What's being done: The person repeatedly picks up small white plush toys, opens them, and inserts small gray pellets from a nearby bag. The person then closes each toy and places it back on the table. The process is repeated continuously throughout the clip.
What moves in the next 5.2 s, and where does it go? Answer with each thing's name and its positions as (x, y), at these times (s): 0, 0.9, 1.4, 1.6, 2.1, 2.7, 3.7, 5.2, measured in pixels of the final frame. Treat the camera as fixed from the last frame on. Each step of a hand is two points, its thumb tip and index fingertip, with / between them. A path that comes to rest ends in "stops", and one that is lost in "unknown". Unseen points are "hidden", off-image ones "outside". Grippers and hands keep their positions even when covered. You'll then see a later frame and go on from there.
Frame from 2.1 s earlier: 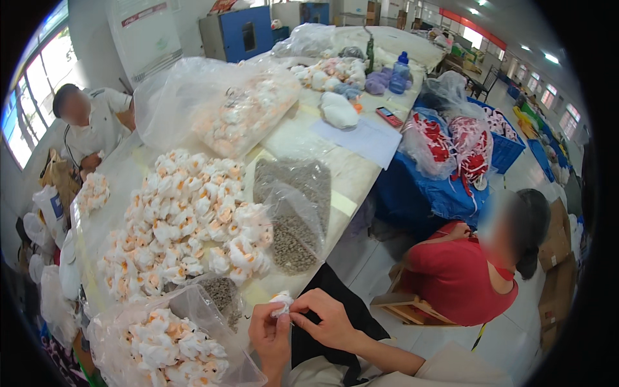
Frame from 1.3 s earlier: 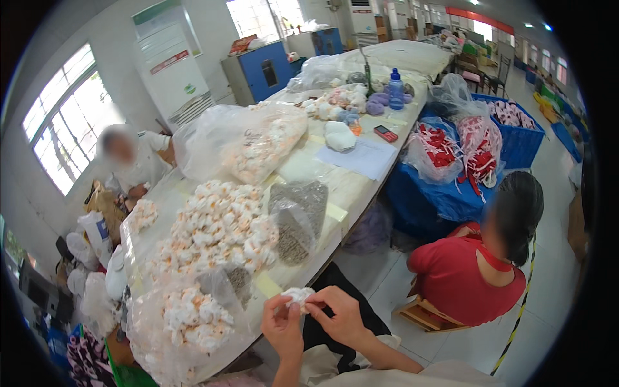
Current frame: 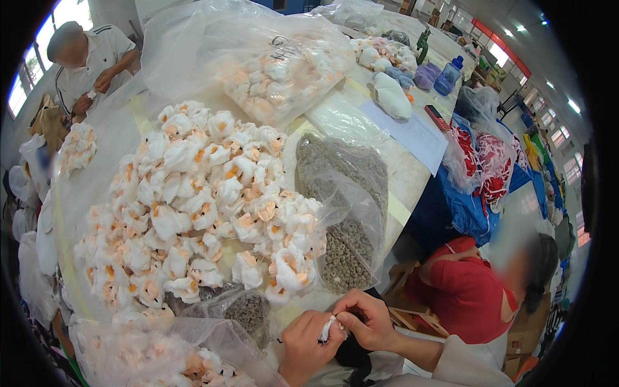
left hand: (335, 322)/(333, 316) (323, 320)/(321, 316) (320, 319)/(319, 316) (320, 316)/(316, 317) (322, 318)/(319, 316) (322, 317)/(319, 314) (323, 318)/(320, 316) (327, 315)/(327, 311)
right hand: (337, 317)/(337, 312) (334, 275)/(335, 269) (334, 277)/(333, 269) (331, 272)/(333, 266) (330, 272)/(331, 265) (336, 265)/(336, 251) (330, 260)/(332, 255) (332, 315)/(333, 311)

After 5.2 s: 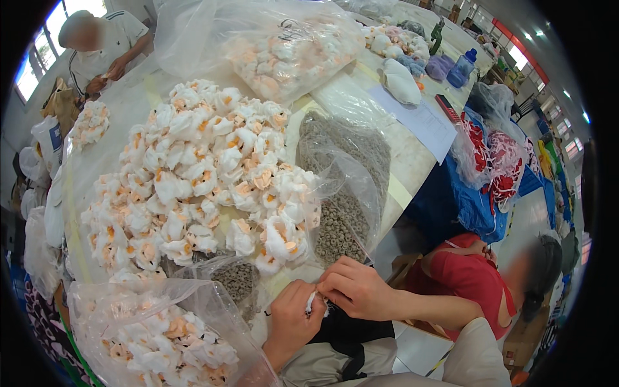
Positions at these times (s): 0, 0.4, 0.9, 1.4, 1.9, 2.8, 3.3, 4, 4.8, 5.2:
small white plush toy: (315, 304) (300, 300) (302, 287) (300, 289) (314, 309) (307, 305) (307, 303) (311, 300) (316, 291) (315, 293)
left hand: (318, 293)/(318, 289) (307, 292)/(306, 291) (305, 295)/(296, 284) (302, 296)/(299, 283) (327, 302)/(320, 294) (313, 298)/(310, 295) (312, 295)/(309, 291) (317, 291)/(316, 286) (318, 287)/(319, 280) (319, 285)/(319, 280)
right hand: (323, 294)/(323, 289) (320, 313)/(305, 295) (322, 293)/(323, 284) (315, 294)/(317, 284) (326, 298)/(324, 290) (345, 265)/(348, 261) (345, 260)/(347, 254) (324, 289)/(322, 282) stops

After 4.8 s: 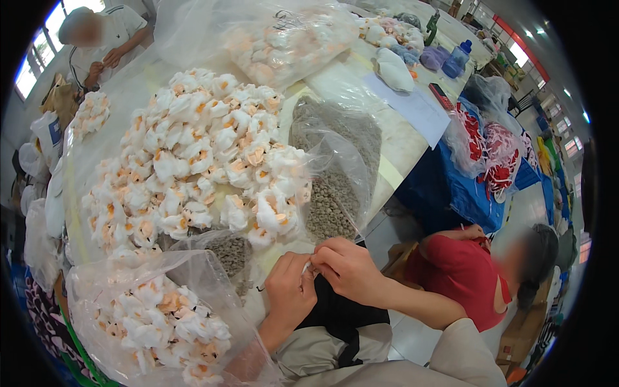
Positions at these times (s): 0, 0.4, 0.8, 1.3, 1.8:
small white plush toy: (309, 268) (307, 270) (288, 257) hidden hidden
left hand: (310, 265)/(311, 258) (312, 262)/(311, 257) (315, 361)/(303, 335) unknown
right hand: (317, 268)/(318, 263) (318, 266)/(316, 260) (322, 266)/(322, 256) (227, 222)/(231, 212) (237, 198)/(245, 192)

